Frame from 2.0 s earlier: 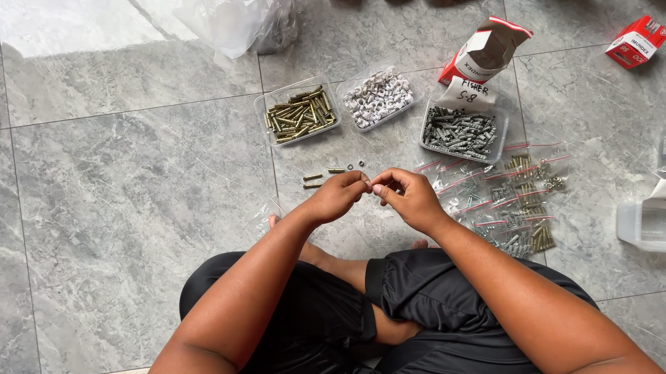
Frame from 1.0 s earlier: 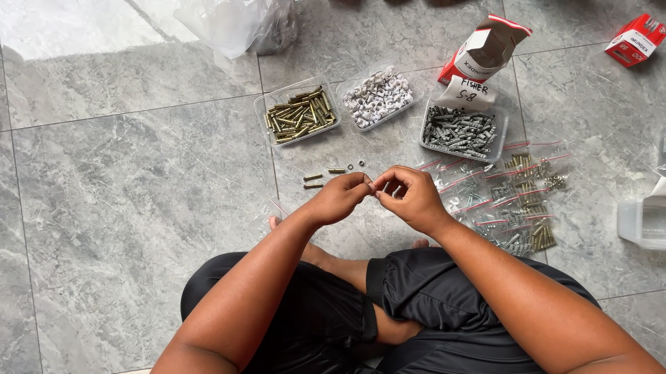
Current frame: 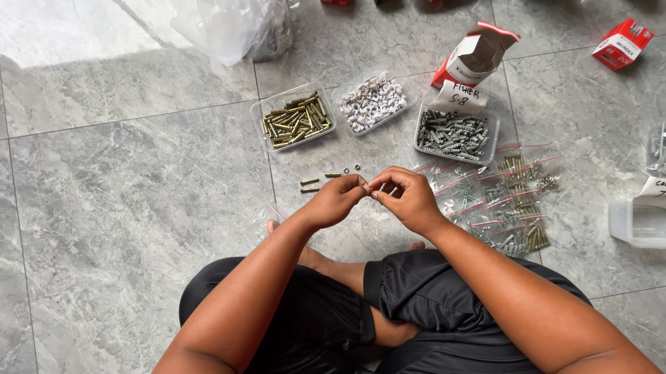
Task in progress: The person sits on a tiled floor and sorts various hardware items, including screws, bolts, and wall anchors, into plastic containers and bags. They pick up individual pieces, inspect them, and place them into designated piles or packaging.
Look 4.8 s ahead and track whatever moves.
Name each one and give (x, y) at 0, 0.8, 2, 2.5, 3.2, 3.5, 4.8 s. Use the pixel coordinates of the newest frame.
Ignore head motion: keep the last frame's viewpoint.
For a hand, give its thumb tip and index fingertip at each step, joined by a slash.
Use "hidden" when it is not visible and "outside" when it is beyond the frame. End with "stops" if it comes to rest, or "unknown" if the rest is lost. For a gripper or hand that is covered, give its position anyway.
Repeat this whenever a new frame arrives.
brass threaded bolt: (364, 187) (366, 188) (367, 186) (349, 165) hidden hidden hidden
brass anchor sleeve: (365, 188) (366, 188) (370, 186) (359, 163) hidden hidden (336, 193)
left hand: (367, 187)/(367, 197) (368, 186)/(367, 198) (369, 186)/(370, 197) (356, 166)/(359, 175) (354, 163)/(355, 173) (351, 163)/(352, 174) (332, 168)/(341, 177)
right hand: (371, 193)/(369, 185) (372, 194)/(373, 188) (387, 191)/(372, 192) (388, 206)/(388, 204) (367, 191)/(368, 185) (364, 189)/(363, 185) (356, 195)/(357, 191)

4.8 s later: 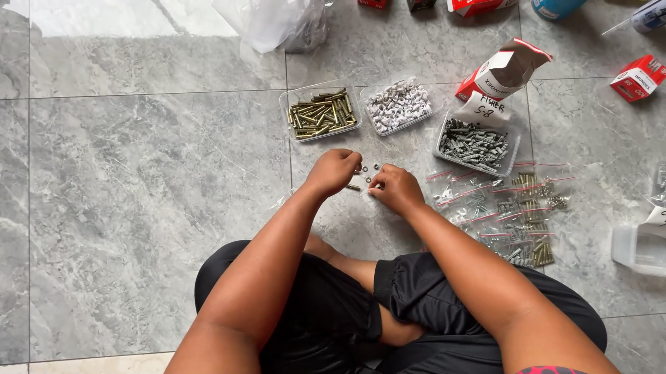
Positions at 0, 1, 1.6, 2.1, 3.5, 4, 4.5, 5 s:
left hand: (358, 161)/(363, 172) (361, 160)/(364, 173) (357, 164)/(364, 175) (345, 160)/(345, 170) (359, 171)/(354, 183) (341, 168)/(336, 177) (329, 185)/(328, 187) (328, 186)/(330, 188)
right hand: (372, 192)/(373, 189) (361, 190)/(361, 186) (359, 185)/(362, 182) (360, 195)/(358, 180) (359, 184)/(353, 161) (369, 184)/(369, 178) (362, 198)/(361, 193) (359, 193)/(360, 192)

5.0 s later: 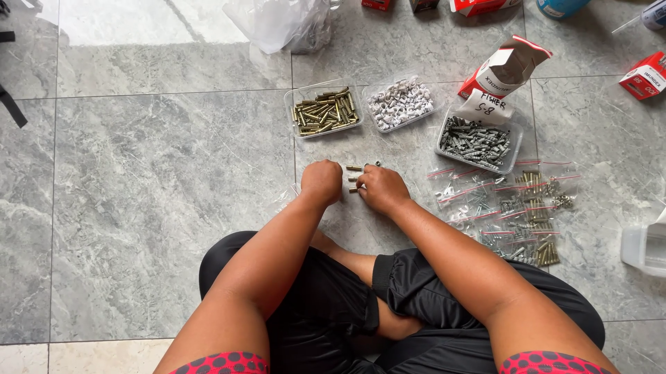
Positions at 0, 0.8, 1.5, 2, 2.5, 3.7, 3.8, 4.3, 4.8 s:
brass sleeve anchor bolt with nut: hidden hidden hidden hidden hidden (316, 109) (317, 109) (326, 109) (389, 186)
left hand: (329, 182)/(331, 184) (331, 183)/(332, 183) (319, 134)/(327, 118) (314, 123)/(323, 122) (313, 128)/(321, 128) (316, 117)/(316, 108) (317, 115)/(316, 108) (326, 108)/(333, 109) (387, 187)/(389, 186)
right hand: (360, 190)/(361, 189) (357, 187)/(361, 185) (390, 158)/(393, 152) (387, 163)/(393, 153) (390, 162)/(395, 156) (390, 162)/(395, 158) (390, 162)/(394, 158) (387, 166)/(393, 159) (395, 195)/(391, 207)

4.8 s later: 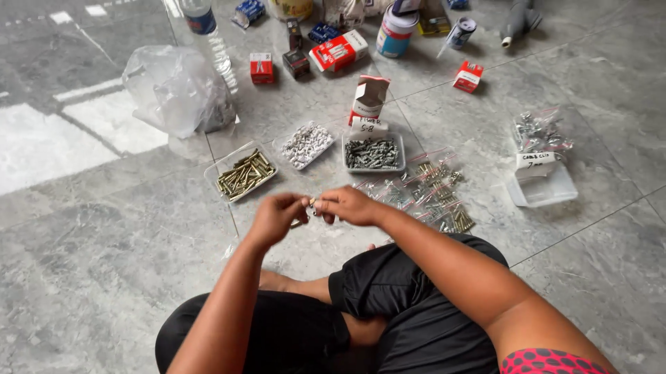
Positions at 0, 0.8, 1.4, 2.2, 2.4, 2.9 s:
left hand: (309, 202)/(313, 203) (307, 202)/(308, 216) (305, 195)/(308, 202) (307, 192)/(308, 203) stops
right hand: (317, 206)/(319, 217) (312, 207)/(312, 208) (310, 196)/(306, 193) stops

